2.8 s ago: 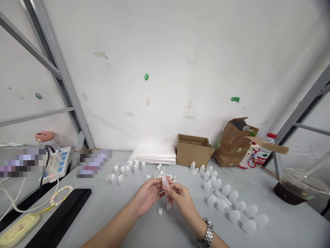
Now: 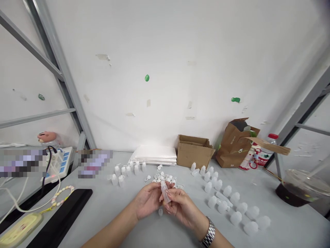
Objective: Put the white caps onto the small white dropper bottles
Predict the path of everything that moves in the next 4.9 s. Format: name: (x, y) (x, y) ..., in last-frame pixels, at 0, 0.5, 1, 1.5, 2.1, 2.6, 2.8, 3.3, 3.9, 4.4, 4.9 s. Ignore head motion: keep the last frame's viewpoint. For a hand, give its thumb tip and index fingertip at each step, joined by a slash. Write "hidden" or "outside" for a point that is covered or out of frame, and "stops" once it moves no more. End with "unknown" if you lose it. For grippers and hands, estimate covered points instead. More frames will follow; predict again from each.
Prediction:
small white dropper bottle: (165, 193) (164, 192) (167, 183) (165, 186) stops
white nozzle cap: (163, 183) (162, 182) (166, 176) (162, 178) (162, 183) (163, 179) stops
left hand: (163, 184)/(170, 184) (163, 182)/(169, 182) (164, 181)/(169, 177) (162, 176)/(167, 177) (164, 178)/(168, 180) (162, 177)/(169, 178) (161, 176)/(168, 177) (164, 180)/(170, 178) (165, 180)/(170, 180) (162, 181)/(169, 176) (161, 181)/(170, 176)
right hand: (168, 192)/(161, 200) (167, 191)/(161, 198) (166, 188)/(167, 193) (164, 190)/(162, 192) (164, 193)/(165, 194) (163, 190)/(164, 194) (163, 190)/(164, 195) (164, 189)/(165, 194) (165, 190)/(165, 196) (165, 193)/(165, 193) (167, 193)/(166, 193)

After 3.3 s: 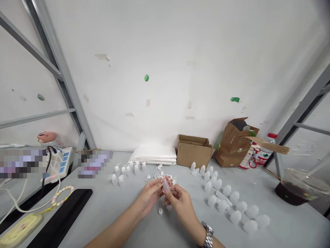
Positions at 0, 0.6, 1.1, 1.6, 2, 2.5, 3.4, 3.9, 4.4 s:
left hand: (164, 179)/(169, 178) (164, 180)/(169, 179) (161, 180)/(169, 176) (161, 181)/(170, 176) (161, 181)/(170, 177) (160, 179)/(168, 176) (162, 180)/(170, 177) (159, 174)/(168, 176) (162, 177)/(168, 175)

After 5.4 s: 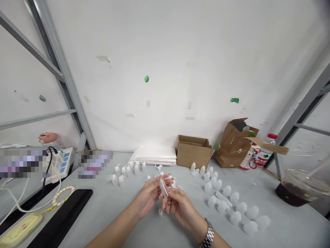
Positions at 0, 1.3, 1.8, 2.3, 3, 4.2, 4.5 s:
right hand: (167, 188)/(161, 198) (165, 189)/(164, 198) (165, 190)/(166, 195) (167, 188)/(163, 190) (164, 194)/(164, 194) (165, 195)/(165, 196) (162, 194)/(164, 197)

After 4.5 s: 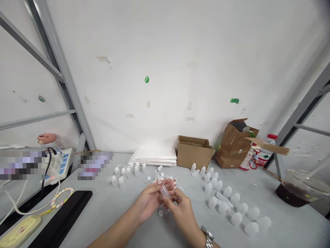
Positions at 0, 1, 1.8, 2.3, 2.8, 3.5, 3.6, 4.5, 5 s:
small white dropper bottle: (165, 193) (165, 190) (165, 189) (167, 184) (172, 179) (172, 182) (172, 183) (166, 185) (166, 185)
white nozzle cap: (162, 186) (162, 184) (163, 183) (164, 177) (169, 173) (167, 177) (166, 178) (162, 181) (162, 181)
left hand: (163, 184)/(168, 180) (163, 182)/(167, 177) (162, 180)/(168, 179) (156, 171)/(165, 173) (150, 178)/(152, 177) (160, 177)/(161, 175) (163, 179)/(163, 177) (162, 180)/(162, 177) (162, 179)/(163, 173)
right hand: (163, 195)/(164, 198) (165, 191)/(166, 198) (165, 192)/(164, 197) (171, 186)/(167, 195) (174, 181)/(170, 188) (172, 185)/(173, 185) (172, 186)/(174, 185) (175, 191)/(167, 186) (167, 188)/(168, 194)

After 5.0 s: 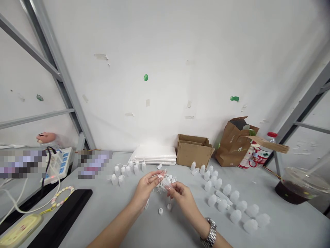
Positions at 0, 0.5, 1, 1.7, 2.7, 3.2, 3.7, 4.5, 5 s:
left hand: (162, 177)/(163, 171) (160, 177)/(162, 173) (161, 177)/(161, 173) (161, 178)/(160, 175) (162, 178)/(162, 175) (161, 177)/(161, 175) (161, 178)/(160, 176) (164, 181)/(165, 186) (154, 171)/(156, 166)
right hand: (166, 186)/(168, 192) (167, 189)/(168, 190) (167, 185)/(165, 196) (170, 180)/(168, 193) (172, 178)/(167, 196) (171, 181)/(166, 194) (171, 182)/(167, 196) (177, 178)/(174, 189) (173, 181)/(172, 188)

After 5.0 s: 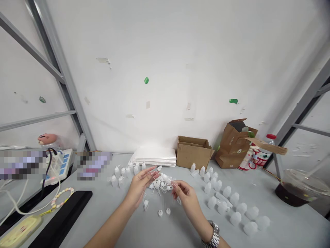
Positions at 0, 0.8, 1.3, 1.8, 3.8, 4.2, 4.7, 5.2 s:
small white dropper bottle: (168, 180) (163, 187) (163, 187) (163, 188) (131, 179) stops
white nozzle cap: (161, 176) (159, 182) (159, 183) (159, 184) (130, 174) stops
small white dropper bottle: (208, 188) (208, 188) (208, 188) (208, 188) (208, 188) (208, 188) (206, 188) (172, 183)
white nozzle cap: (146, 204) (146, 204) (146, 204) (146, 204) (146, 204) (146, 204) (151, 201) (163, 183)
left hand: (154, 172)/(156, 168) (155, 173)/(157, 168) (155, 173)/(157, 169) (158, 176)/(158, 171) (137, 224)/(146, 207) (140, 211)/(138, 194) (151, 203)/(154, 201) (165, 191)/(165, 187)
right hand: (173, 183)/(171, 190) (168, 189)/(167, 195) (167, 189)/(167, 196) (167, 191)/(167, 196) (143, 180)/(142, 179) (208, 178)/(209, 180) (204, 184)/(205, 186) (173, 179)/(175, 180)

